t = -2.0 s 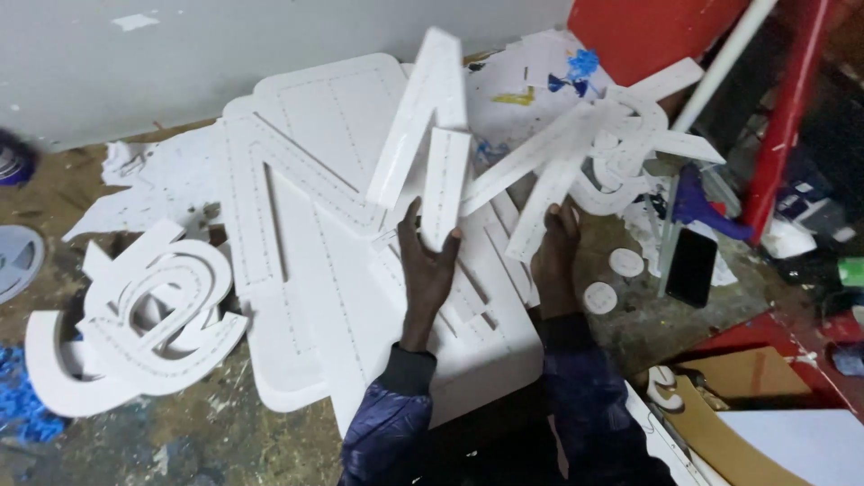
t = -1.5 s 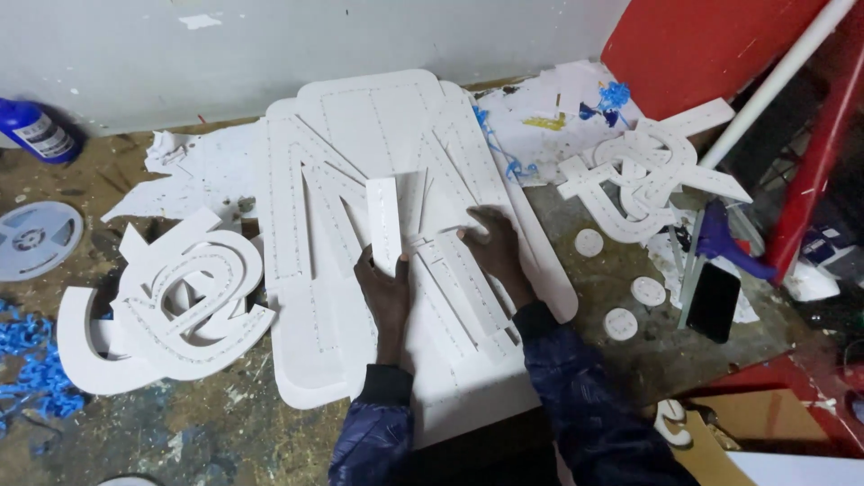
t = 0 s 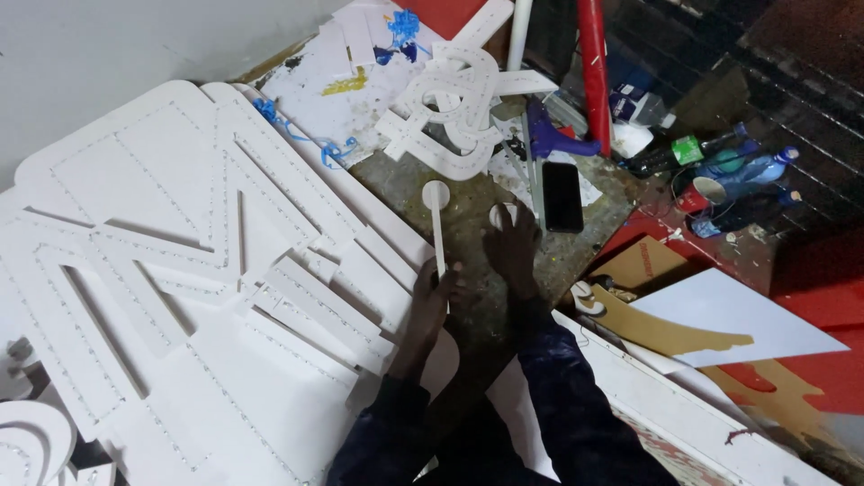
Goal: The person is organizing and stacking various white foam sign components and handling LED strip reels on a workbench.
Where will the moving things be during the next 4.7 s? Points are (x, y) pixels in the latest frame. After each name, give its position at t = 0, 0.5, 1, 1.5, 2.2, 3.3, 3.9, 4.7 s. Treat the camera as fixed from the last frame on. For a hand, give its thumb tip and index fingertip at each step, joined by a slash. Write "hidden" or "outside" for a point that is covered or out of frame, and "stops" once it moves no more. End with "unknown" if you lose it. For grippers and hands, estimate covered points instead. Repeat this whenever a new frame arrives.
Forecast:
white foam bar: (439, 243) (373, 233) (243, 319) (221, 381) (157, 437) (241, 322) (401, 201) (373, 197)
small white foam disc: (506, 215) (438, 202) (398, 238) (296, 394) (249, 389) hidden (265, 362) (265, 362)
small white foam disc: (499, 217) (434, 205) (402, 242) (303, 396) (257, 391) hidden (273, 365) (273, 365)
small white foam disc: (435, 194) (443, 196) (393, 234) (292, 386) (244, 382) hidden (255, 358) (255, 358)
white foam letter t: (419, 143) (419, 143) (419, 143) (419, 143) (419, 143) (419, 143) (429, 150) (409, 183)
left hand: (458, 266)/(450, 260) (406, 259)/(399, 250) (291, 338)/(280, 323) (256, 384)/(244, 380) (217, 417)/(166, 444) (302, 334)/(243, 335) (449, 225)/(410, 222) (426, 209)/(402, 204)
right hand: (481, 234)/(497, 207) (430, 211)/(432, 180) (383, 255)/(385, 220) (301, 406)/(272, 373) (260, 398)/(228, 368) (387, 314)/(376, 299) (453, 196)/(450, 165) (449, 143)/(435, 124)

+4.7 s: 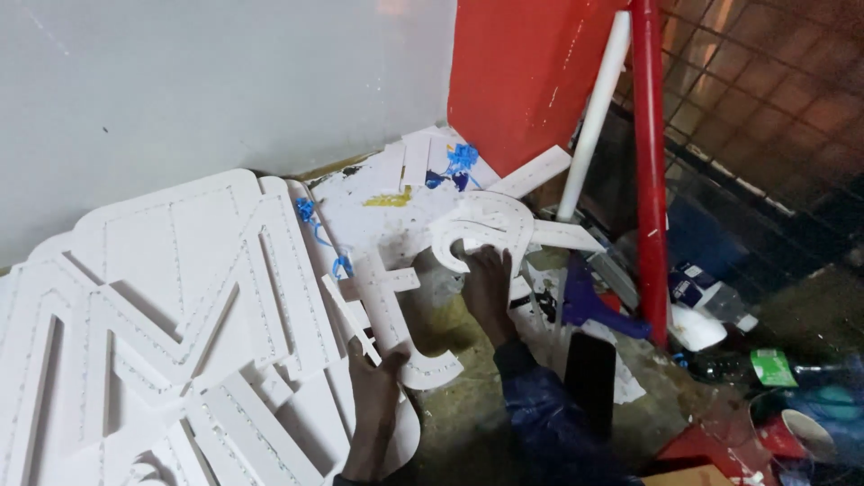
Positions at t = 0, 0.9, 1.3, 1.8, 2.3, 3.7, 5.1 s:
white foam bar: (351, 320) (324, 331) (323, 344) (309, 353) (112, 453) (21, 364) (37, 345)
white foam letter t: (391, 317) (353, 318) (353, 327) (337, 317) (173, 375) (191, 258) (193, 257)
white foam letter e: (482, 229) (395, 329) (405, 336) (400, 326) (284, 355) (201, 275) (181, 289)
white foam letter t: hidden (466, 249) (370, 307) (358, 308) (199, 374) (105, 286) (87, 319)
white foam letter k: (524, 213) (524, 213) (524, 213) (515, 218) (333, 228) (116, 301) (116, 301)
left hand: (405, 351)/(384, 335) (388, 348)/(359, 319) (392, 348)/(371, 322) (384, 351)/(341, 328) (251, 454)/(257, 413) (110, 366)/(113, 342) (99, 362)/(88, 369)
right hand: (470, 276)/(459, 253) (469, 306)/(469, 282) (423, 352)/(411, 331) (493, 282)/(520, 253) (378, 322)/(387, 279) (175, 297)/(250, 258) (126, 400)/(159, 331)

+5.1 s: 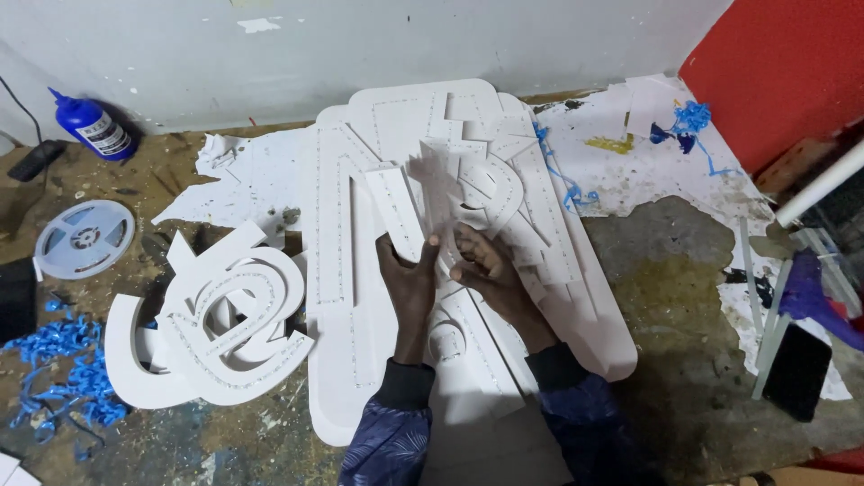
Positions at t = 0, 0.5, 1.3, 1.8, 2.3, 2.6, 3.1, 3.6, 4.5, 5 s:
white foam bar: (394, 212) (395, 201) (399, 194) (397, 192) (313, 195) (380, 196) (393, 193) stops
small white foam disc: (445, 337) (445, 337) (445, 337) (445, 337) (445, 337) (445, 337) (445, 337) (444, 347) (464, 363) (487, 371)
small white foam disc: (450, 344) (450, 344) (450, 344) (450, 344) (450, 344) (450, 344) (450, 344) (449, 357) (469, 372) (497, 385)
small white foam disc: (441, 331) (441, 331) (441, 331) (441, 331) (441, 331) (441, 331) (441, 331) (438, 334) (457, 352) (477, 360)
white foam letter t: (437, 203) (437, 194) (447, 188) (448, 184) (377, 186) (424, 187) (444, 183) stops
white foam bar: (518, 326) (518, 326) (518, 326) (518, 326) (518, 326) (518, 326) (518, 326) (518, 326) (553, 335) (523, 308)
left hand: (434, 238)/(408, 239) (420, 226)/(377, 207) (435, 243)/(402, 211) (423, 223)/(400, 208) (346, 241)/(329, 239) (377, 242)/(363, 236) (411, 248)/(392, 229) (456, 357)/(433, 303) (480, 375)/(452, 332) (508, 382)/(477, 334)
right hand: (452, 272)/(461, 224) (456, 243)/(456, 215) (469, 249)/(465, 221) (458, 235)/(462, 209) (393, 252)/(394, 227) (383, 261)/(384, 238) (432, 255)/(431, 239) (474, 342)/(472, 312) (546, 343)/(575, 305) (505, 364)/(549, 298)

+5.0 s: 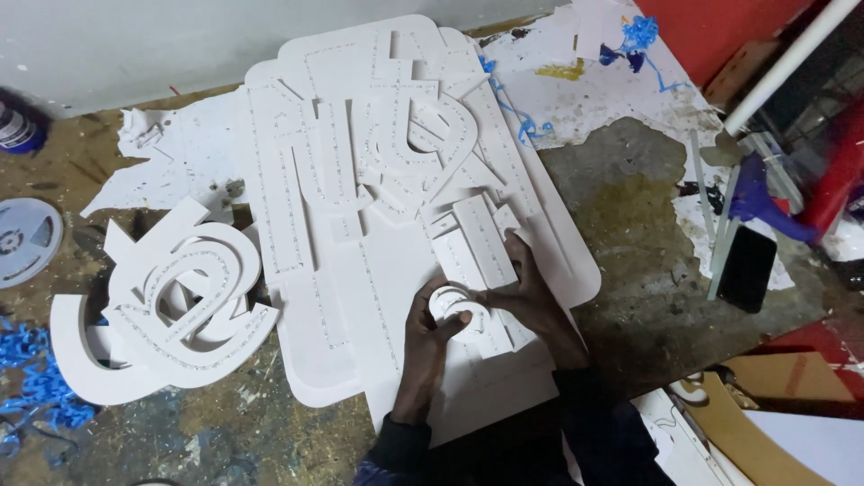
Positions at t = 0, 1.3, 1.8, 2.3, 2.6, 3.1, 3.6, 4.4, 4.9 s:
small white foam disc: (456, 309) (522, 262) (514, 290) stops
small white foam disc: (467, 320) (534, 271) (519, 300) stops
small white foam disc: (447, 301) (504, 256) (510, 279) stops
tangle of blue backing strips: (513, 104) (513, 104) (513, 104) (513, 104) (513, 104) (537, 139) (571, 196) (546, 267) (423, 314)
left hand: (477, 314)/(443, 276) (533, 277)/(515, 238) (523, 272)/(514, 253) (555, 200)/(553, 177) (518, 144)/(515, 111) (509, 110)/(507, 111) (586, 195)/(584, 157) (562, 284)/(560, 252) (421, 320)/(419, 333)
right hand: (472, 298)/(510, 229) (526, 273)/(522, 235) (523, 299)/(518, 264) (553, 201)/(552, 182) (514, 148)/(523, 117) (533, 139)/(539, 124) (566, 211)/(560, 194) (554, 289)/(546, 275) (443, 351)/(426, 301)

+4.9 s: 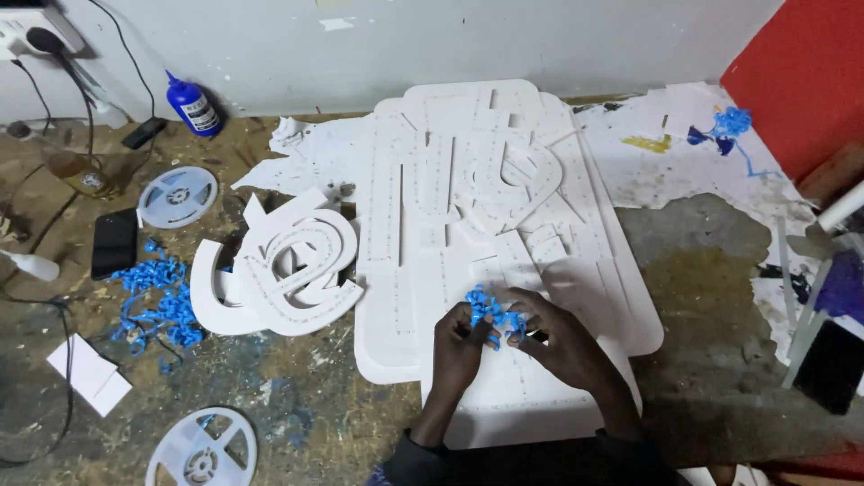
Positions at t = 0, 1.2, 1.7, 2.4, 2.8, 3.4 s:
tangle of blue backing strips: (493, 315) (338, 135) stops
white foam letter e: (305, 274) (308, 264) (440, 261) (473, 173) stops
left hand: (493, 315)/(488, 325) (347, 318)/(330, 287) (437, 346)/(444, 322) (451, 355)/(452, 336) (449, 346)/(451, 330) (346, 271)/(300, 237)
right hand: (508, 344)/(501, 298) (431, 314)/(433, 273) (455, 327)/(452, 305) (475, 303)/(485, 270) (453, 321)/(444, 306) (421, 302)/(416, 289)

